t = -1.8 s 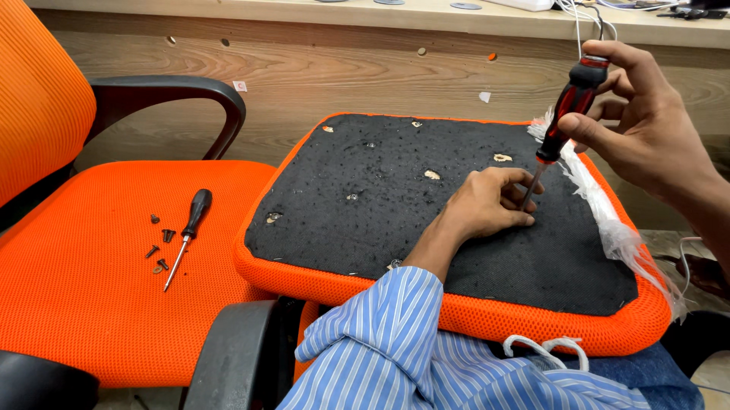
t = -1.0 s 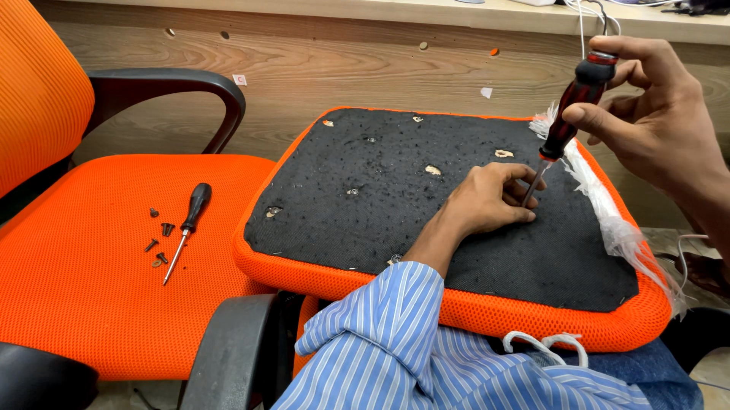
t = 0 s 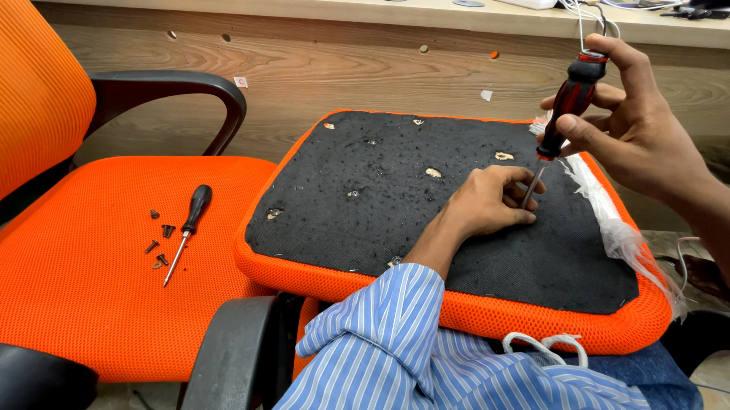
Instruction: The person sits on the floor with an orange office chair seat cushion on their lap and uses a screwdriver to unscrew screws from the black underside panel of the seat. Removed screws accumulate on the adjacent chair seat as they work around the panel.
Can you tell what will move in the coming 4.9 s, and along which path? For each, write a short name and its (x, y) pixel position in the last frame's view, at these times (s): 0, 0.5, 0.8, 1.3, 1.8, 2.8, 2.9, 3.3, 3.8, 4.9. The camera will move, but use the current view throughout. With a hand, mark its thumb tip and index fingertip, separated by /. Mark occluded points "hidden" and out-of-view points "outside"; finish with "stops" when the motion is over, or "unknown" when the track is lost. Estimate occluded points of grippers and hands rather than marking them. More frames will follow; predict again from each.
red and black screwdriver: (563, 120) (566, 121) (560, 119) (577, 123) (563, 119) (542, 124) (540, 124) (536, 125) (526, 127) (470, 147)
left hand: (531, 219)/(537, 191) (529, 220)/(537, 190) (531, 219)/(539, 191) (529, 220)/(537, 190) (530, 218)/(536, 192) (524, 219)/(528, 192) (523, 218)/(529, 192) (522, 218)/(524, 193) (498, 216)/(495, 189) (475, 228)/(475, 207)
right hand: (562, 125)/(587, 42) (569, 115)/(592, 49) (570, 120)/(590, 42) (560, 126)/(604, 51) (579, 102)/(599, 40) (547, 130)/(567, 56) (545, 130)/(566, 53) (546, 128)/(564, 57) (532, 132)/(562, 63) (476, 136)/(476, 89)

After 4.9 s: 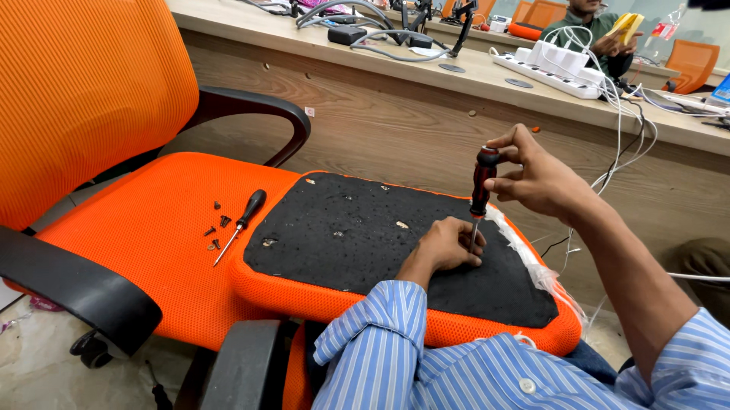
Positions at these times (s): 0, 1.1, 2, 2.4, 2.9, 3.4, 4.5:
red and black screwdriver: (481, 194) (502, 182) (511, 186) (515, 186) (517, 187) (522, 188) (523, 184)
left hand: (477, 263)/(479, 246) (486, 254)/(488, 235) (494, 258)/(498, 236) (493, 258)/(497, 236) (494, 260)/(499, 238) (497, 261)/(503, 239) (497, 257)/(502, 246)
right hand: (487, 185)/(492, 151) (505, 173)/(514, 137) (519, 168)/(521, 133) (520, 166)/(533, 144) (534, 160)/(530, 142) (537, 169)/(539, 142) (506, 194)/(546, 139)

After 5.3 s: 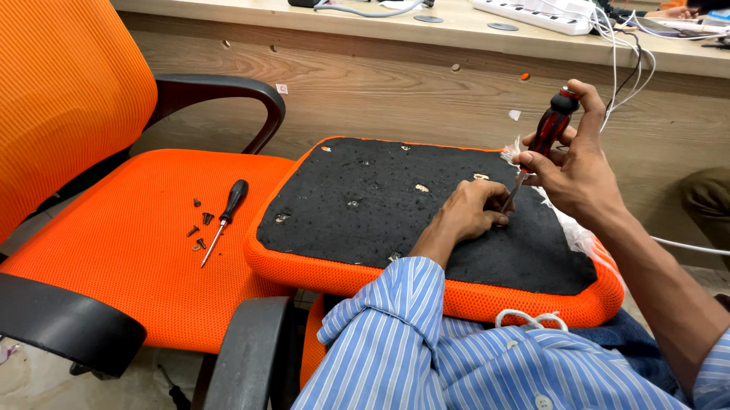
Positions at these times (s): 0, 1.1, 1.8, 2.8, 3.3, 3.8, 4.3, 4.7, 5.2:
red and black screwdriver: (541, 143) (527, 148) (549, 147) (552, 150) (553, 149) (557, 144) (533, 140) (459, 146) (369, 160)
left hand: (505, 221)/(508, 210) (511, 224)/(509, 212) (511, 221)/(515, 207) (507, 217)/(516, 210) (511, 216)/(519, 212) (513, 217)/(520, 205) (483, 202)/(490, 198) (405, 183)/(416, 182) (318, 178)/(332, 178)
right hand: (524, 157)/(569, 89) (530, 140)/(546, 93) (542, 140)/(583, 98) (544, 149)/(572, 97) (544, 148)/(580, 94) (548, 142)/(587, 88) (525, 135)/(566, 88) (467, 143)/(498, 112) (390, 154)/(396, 132)

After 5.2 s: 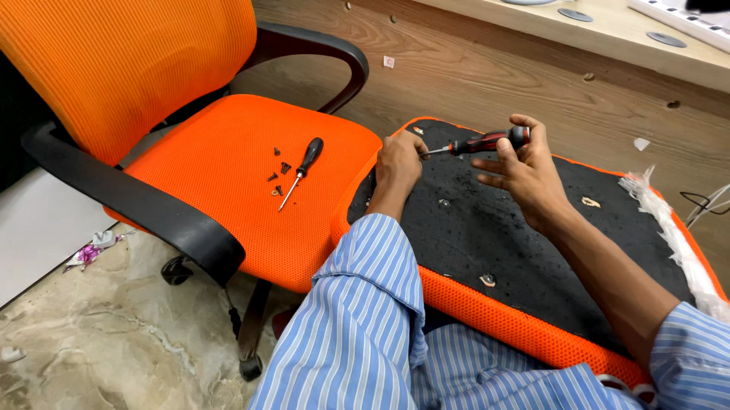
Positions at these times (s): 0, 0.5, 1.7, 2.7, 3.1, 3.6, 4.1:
red and black screwdriver: (474, 145) (408, 159) (311, 190) (327, 179) (333, 175) (452, 131) (659, 146)
left hand: (411, 153)/(425, 156) (351, 154)/(359, 150) (292, 212)/(266, 192) (303, 198)/(276, 180) (287, 185)/(294, 186) (394, 140)/(396, 126) (556, 163)/(567, 153)
right hand: (502, 141)/(513, 119) (424, 169)/(423, 147) (326, 199)/(325, 177) (343, 185)/(345, 165) (354, 181)/(356, 155) (495, 118)/(492, 123) outside

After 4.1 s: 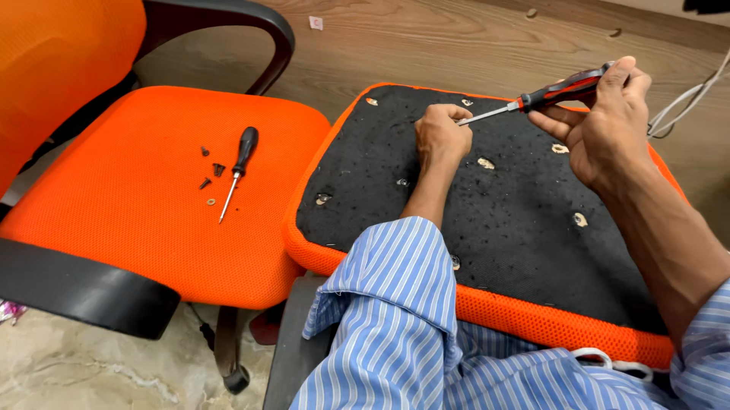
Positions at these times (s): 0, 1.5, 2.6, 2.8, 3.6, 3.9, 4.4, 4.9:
red and black screwdriver: (545, 97) (727, 88) (726, 66) (725, 67) (694, 48) (681, 37) (655, 43) (652, 47)
orange seat cushion with black underside: (485, 216) (485, 216) (485, 216) (485, 216) (485, 216) (485, 216) (485, 216) (486, 193)
left hand: (460, 129)/(467, 116) (592, 116)/(588, 113) (575, 126)/(582, 115) (579, 127)/(587, 113) (580, 129)/(582, 118) (575, 126)/(578, 116) (572, 119)/(575, 117) (568, 122)/(572, 122)
right hand: (625, 57)/(605, 67) outside (716, 73)/outside (721, 70)/outside (696, 51)/outside (700, 30)/outside (645, 40)/outside (645, 42)/outside

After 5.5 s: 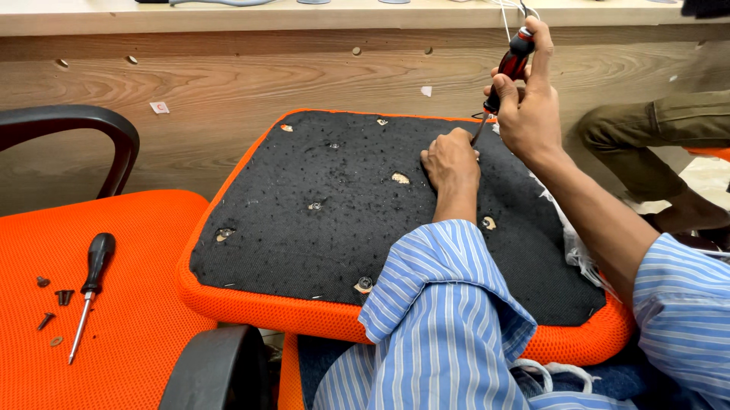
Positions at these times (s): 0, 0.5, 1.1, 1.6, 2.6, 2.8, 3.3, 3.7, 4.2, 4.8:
right hand: (501, 78)/(533, 28) (494, 76)/(547, 27) (490, 87)/(535, 37) (497, 88)/(534, 40) (490, 96)/(546, 43) (510, 96)/(556, 38) (478, 94)/(531, 37) (487, 93)/(543, 35) (503, 71)/(523, 26) (502, 63)/(522, 29)

